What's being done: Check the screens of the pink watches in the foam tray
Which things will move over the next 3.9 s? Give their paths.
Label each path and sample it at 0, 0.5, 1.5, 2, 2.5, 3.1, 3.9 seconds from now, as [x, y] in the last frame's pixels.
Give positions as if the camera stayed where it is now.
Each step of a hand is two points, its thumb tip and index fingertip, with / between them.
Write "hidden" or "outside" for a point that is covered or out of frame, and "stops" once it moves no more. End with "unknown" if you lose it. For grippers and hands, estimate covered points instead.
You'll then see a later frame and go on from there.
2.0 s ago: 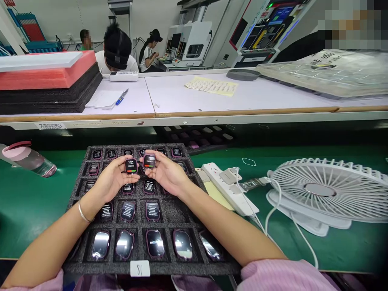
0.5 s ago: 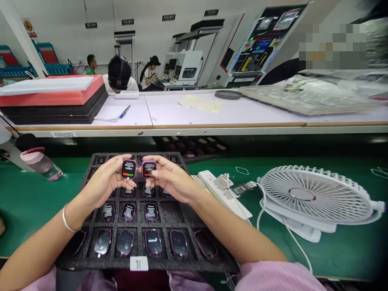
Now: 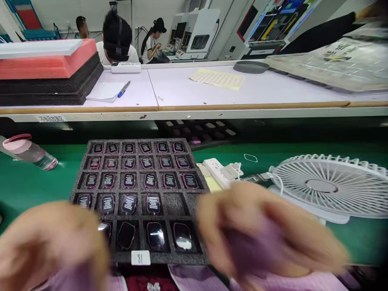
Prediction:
pink smartwatch: [128, 172] [129, 183] [136, 169] [137, 170] [135, 166] [132, 136] [132, 158]
pink smartwatch: [164, 171] [184, 186] [153, 167] [152, 168] [152, 165] [153, 137] [151, 157]

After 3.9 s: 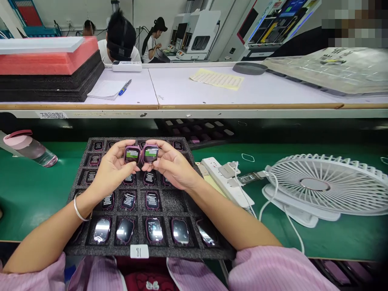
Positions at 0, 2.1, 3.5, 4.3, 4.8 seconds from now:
pink smartwatch: [132, 154] [123, 177] [175, 203] stops
pink smartwatch: [151, 154] [242, 201] [203, 200] [194, 203] hidden
pink smartwatch: hidden [93, 203] hidden [69, 228] [122, 159]
pink smartwatch: [101, 230] [101, 230] hidden [97, 235] [148, 174]
left hand: [140, 163]/[134, 143] [109, 166]/[118, 158] [154, 203]/[153, 185] [74, 231]/[73, 220] [129, 165]/[131, 154]
right hand: [151, 163]/[147, 143] [216, 164]/[185, 176] [196, 203]/[186, 188] [89, 247]/[99, 220] [144, 172]/[139, 166]

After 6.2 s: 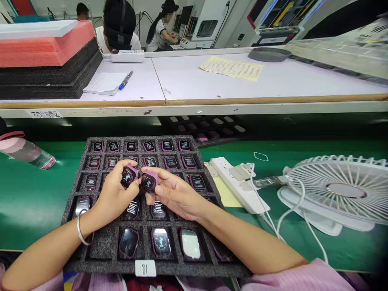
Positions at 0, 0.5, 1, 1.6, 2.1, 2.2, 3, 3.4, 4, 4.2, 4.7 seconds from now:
pink smartwatch: [129, 176] [129, 177] [130, 178] [130, 178] [131, 177] [131, 178] [133, 170] [137, 172] [138, 173] stops
pink smartwatch: [149, 182] [150, 181] [151, 182] [151, 182] [151, 182] [152, 182] [157, 172] [158, 170] [157, 173] stops
left hand: [136, 179]/[135, 165] [137, 180]/[137, 166] [137, 180]/[138, 167] [137, 181]/[138, 166] [139, 182]/[139, 167] [137, 182]/[138, 167] [134, 163]/[135, 157] [136, 163]/[139, 161] [142, 177]/[139, 160] [143, 178]/[139, 161] [143, 177]/[137, 167]
right hand: [155, 188]/[142, 170] [157, 189]/[144, 170] [158, 189]/[144, 170] [159, 189]/[144, 171] [159, 188]/[145, 171] [158, 189]/[144, 171] [161, 169]/[149, 161] [160, 166]/[153, 160] [156, 176]/[152, 164] [156, 175]/[152, 164] [155, 183]/[150, 165]

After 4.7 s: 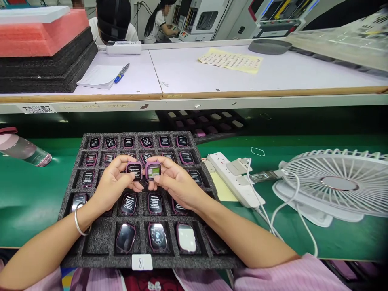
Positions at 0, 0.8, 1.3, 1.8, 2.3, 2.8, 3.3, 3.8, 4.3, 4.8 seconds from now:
pink smartwatch: [134, 171] [138, 173] [139, 174] [137, 174] [136, 173] [148, 256] [127, 205] [132, 165] stops
pink smartwatch: [153, 171] [155, 172] [155, 172] [154, 173] [153, 172] [155, 181] [180, 242] [157, 165] stops
right hand: [152, 179]/[147, 161] [152, 170]/[148, 163] [150, 173]/[148, 164] [151, 177]/[148, 163] [150, 180]/[147, 163] [154, 198]/[149, 161] [198, 285]/[162, 237] [159, 169]/[153, 152] [155, 168]/[150, 151] [155, 172]/[150, 157]

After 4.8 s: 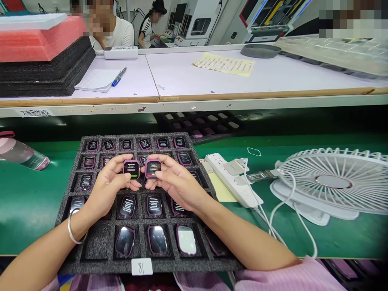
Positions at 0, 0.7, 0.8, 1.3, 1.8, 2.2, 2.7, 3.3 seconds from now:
left hand: [133, 172]/[131, 157] [135, 177]/[132, 158] [135, 177]/[132, 158] [136, 176]/[132, 156] [137, 178]/[131, 156] [140, 179]/[131, 158] [139, 182]/[135, 158] [135, 178]/[138, 162]
right hand: [153, 174]/[148, 159] [153, 182]/[146, 159] [153, 182]/[146, 159] [153, 180]/[147, 157] [153, 183]/[146, 157] [151, 180]/[146, 158] stops

